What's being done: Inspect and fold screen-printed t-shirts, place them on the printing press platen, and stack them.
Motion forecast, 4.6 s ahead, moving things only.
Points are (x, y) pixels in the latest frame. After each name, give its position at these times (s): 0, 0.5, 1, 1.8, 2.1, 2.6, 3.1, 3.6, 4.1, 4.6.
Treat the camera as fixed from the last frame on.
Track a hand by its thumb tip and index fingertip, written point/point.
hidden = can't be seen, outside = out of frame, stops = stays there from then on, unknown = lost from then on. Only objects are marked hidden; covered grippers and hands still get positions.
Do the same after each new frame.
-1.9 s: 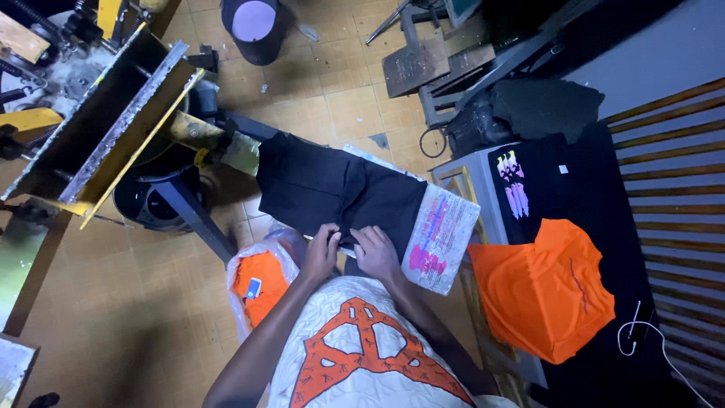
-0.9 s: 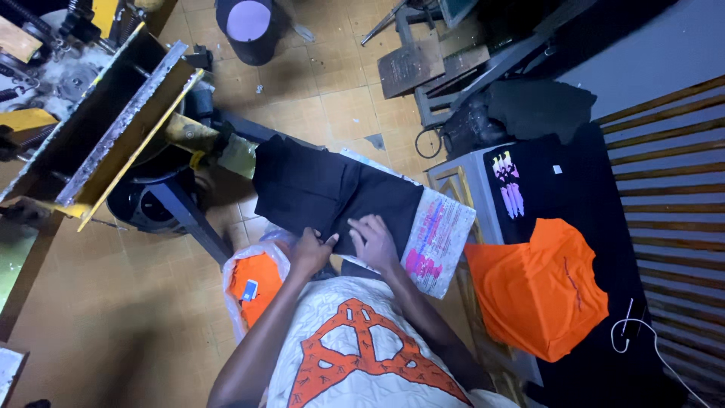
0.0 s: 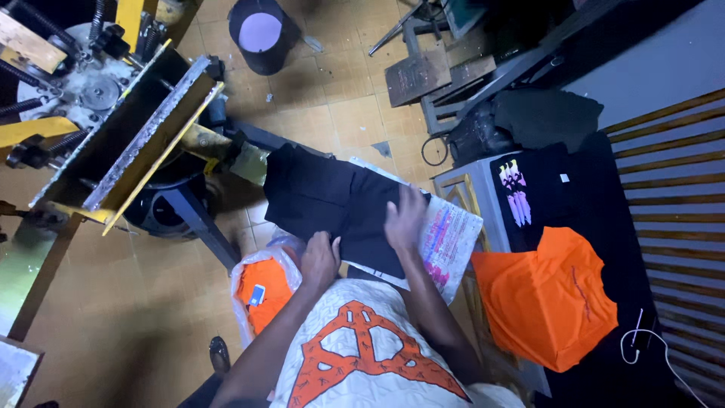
black t-shirt with pink print: (343, 209) (345, 208) (347, 211) (357, 212) (383, 222) (431, 244) (396, 229) (394, 230) stops
left hand: (340, 239)/(331, 240) (373, 240)/(362, 210) (337, 212)/(347, 200) (395, 235)/(387, 209) (420, 249)/(415, 218) (456, 277)/(461, 249) (363, 215)/(377, 210) (364, 238)/(358, 222) (350, 243)/(349, 239) (348, 247)/(343, 256)
right hand: (388, 204)/(401, 187) (392, 231)/(404, 236) (398, 228)/(408, 227) (399, 227)/(422, 212) (432, 230)/(461, 222) (494, 261)/(524, 245) (373, 216)/(393, 190) (384, 210)/(392, 187) (369, 177)/(373, 171) (369, 172)/(368, 167)

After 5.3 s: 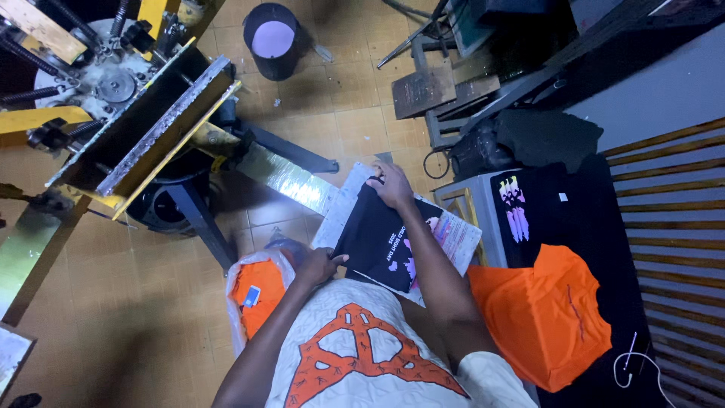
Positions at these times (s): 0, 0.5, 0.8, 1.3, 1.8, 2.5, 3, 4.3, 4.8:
black t-shirt with pink print: (386, 236) (393, 231) (389, 234) (398, 225) (398, 225) (398, 225) (398, 225) (397, 227) (447, 249)
left hand: (347, 257)/(337, 267) (393, 228)/(387, 202) (390, 207)/(387, 180) (388, 220)/(376, 190) (378, 240)/(352, 212) (390, 244)/(386, 217) (386, 248)/(381, 218) (372, 251)/(365, 254) (445, 279)/(446, 273)
right hand: (369, 180)/(372, 165) (360, 227)/(362, 212) (365, 227)/(373, 211) (410, 222)/(433, 207) (394, 247)/(415, 227) (376, 258)/(385, 226) (404, 212)/(418, 195) (384, 252)/(397, 225) (441, 262)/(444, 255)

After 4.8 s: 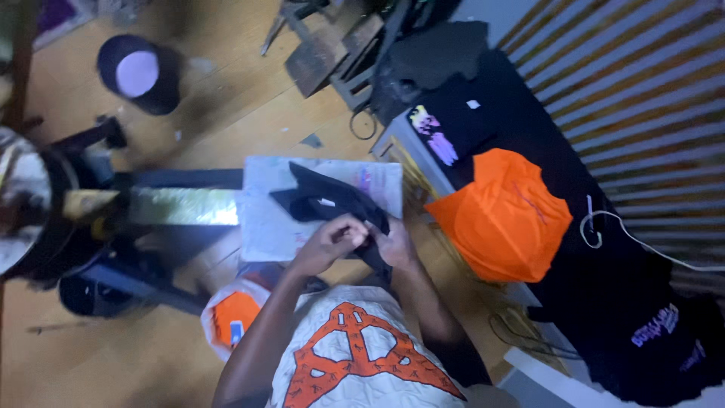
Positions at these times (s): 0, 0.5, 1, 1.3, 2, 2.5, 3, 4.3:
black t-shirt with pink print: (342, 210) (450, 237) (468, 226) (460, 199) (458, 122) (452, 120) (462, 114) (456, 120)
left hand: (362, 236)/(363, 230) (396, 216)/(405, 222) (423, 200)/(420, 204) (440, 167)/(430, 166) (457, 77)/(449, 85) (445, 86)/(437, 81) (463, 101)/(469, 86) (507, 266)/(504, 265)
right hand: (362, 221)/(363, 213) (481, 217)/(473, 211) (524, 207)/(517, 216) (499, 196)/(501, 194) (478, 146)/(489, 141) (470, 138)/(485, 137) (461, 118)/(482, 107) (527, 252)/(517, 250)

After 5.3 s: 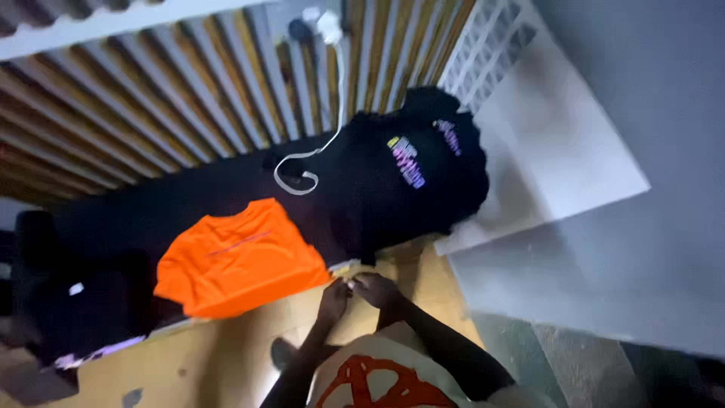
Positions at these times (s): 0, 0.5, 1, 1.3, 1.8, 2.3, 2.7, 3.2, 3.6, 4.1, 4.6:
black t-shirt with "Everything" print: (391, 176) (393, 175) (391, 176) (393, 192) (388, 197) (379, 227) (363, 255) (333, 359) (297, 401) outside outside
left hand: (347, 274)/(354, 281) (417, 210)/(416, 204) (435, 218)/(442, 220) (437, 258)/(437, 261) (425, 260)/(417, 253) (405, 269)/(397, 252) (375, 344)/(377, 341) outside outside outside outside
right hand: (348, 279)/(350, 280) (438, 230)/(435, 228) (431, 228)/(431, 226) (427, 199)/(424, 199) (417, 179)/(413, 174) (401, 235)/(401, 226) (371, 258)/(362, 246) (341, 327)/(331, 316) outside outside (149, 392)/(132, 394)

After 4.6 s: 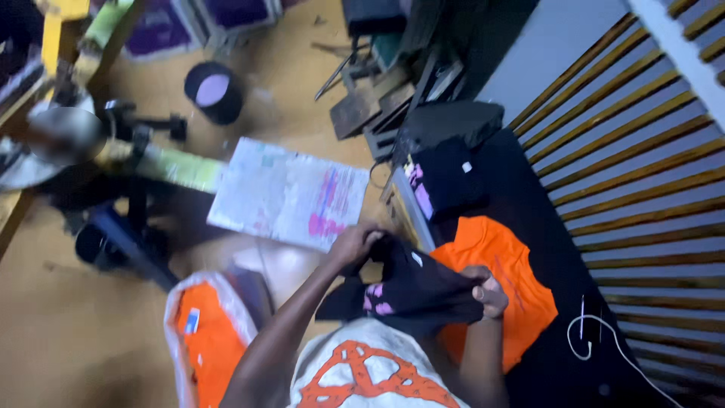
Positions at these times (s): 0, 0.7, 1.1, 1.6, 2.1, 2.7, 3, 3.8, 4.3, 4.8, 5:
black t-shirt with "Everything" print: (410, 289) (417, 222) (280, 147) (286, 203) (298, 207) (297, 205) (303, 210) (283, 171) (251, 144) (278, 209) (268, 205)
left hand: (378, 237)/(380, 234) (403, 143)/(405, 148) (248, 80)/(255, 83) (215, 211)/(216, 228) (229, 229)/(236, 237) (221, 211)/(232, 220) (219, 208)/(229, 216) (185, 117)/(205, 137) (112, 133)/(134, 140) (162, 212)/(181, 216) (155, 208)/(173, 210)
right hand: (473, 282)/(471, 268) (448, 263)/(445, 249) (205, 217)/(210, 197) (206, 233)/(213, 222) (302, 248)/(304, 246) (343, 248)/(336, 245) (371, 246)/(361, 238) (447, 204)/(448, 205) (411, 192)/(415, 181) (397, 270)/(415, 265) (407, 288)/(414, 274)

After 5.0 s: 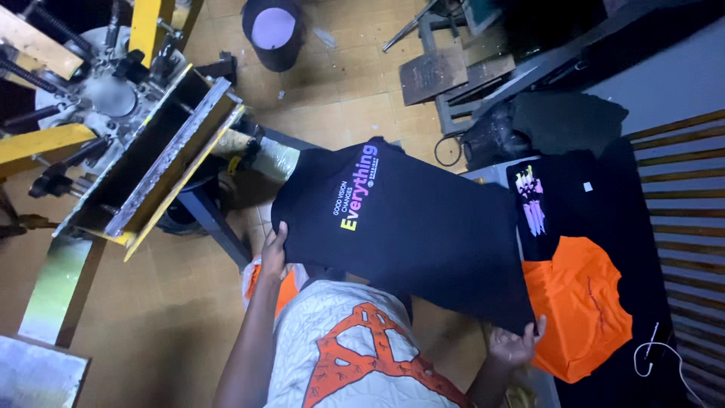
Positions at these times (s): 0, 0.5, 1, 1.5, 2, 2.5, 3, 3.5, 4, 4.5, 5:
black t-shirt with "Everything" print: (397, 224) (391, 222) (389, 233) (389, 232) (396, 213) stops
left hand: (285, 222)/(294, 219) (305, 266)/(307, 258) (286, 251)/(289, 249) (287, 297)/(292, 292) (292, 212)/(284, 213) (295, 197)/(295, 190) (292, 188)/(294, 195) (300, 191)/(295, 192) (308, 198)/(301, 207) (310, 209)/(305, 207) (366, 223)/(365, 205)
right hand: (533, 329)/(543, 317) (472, 325)/(484, 314) (488, 340)/(489, 332) (496, 329)/(493, 319) (522, 278)/(525, 273) (506, 259)/(496, 249) (520, 256)/(515, 255) (505, 259)/(505, 261) (384, 229)/(386, 231) (356, 220)/(362, 227) (362, 228)/(374, 208)

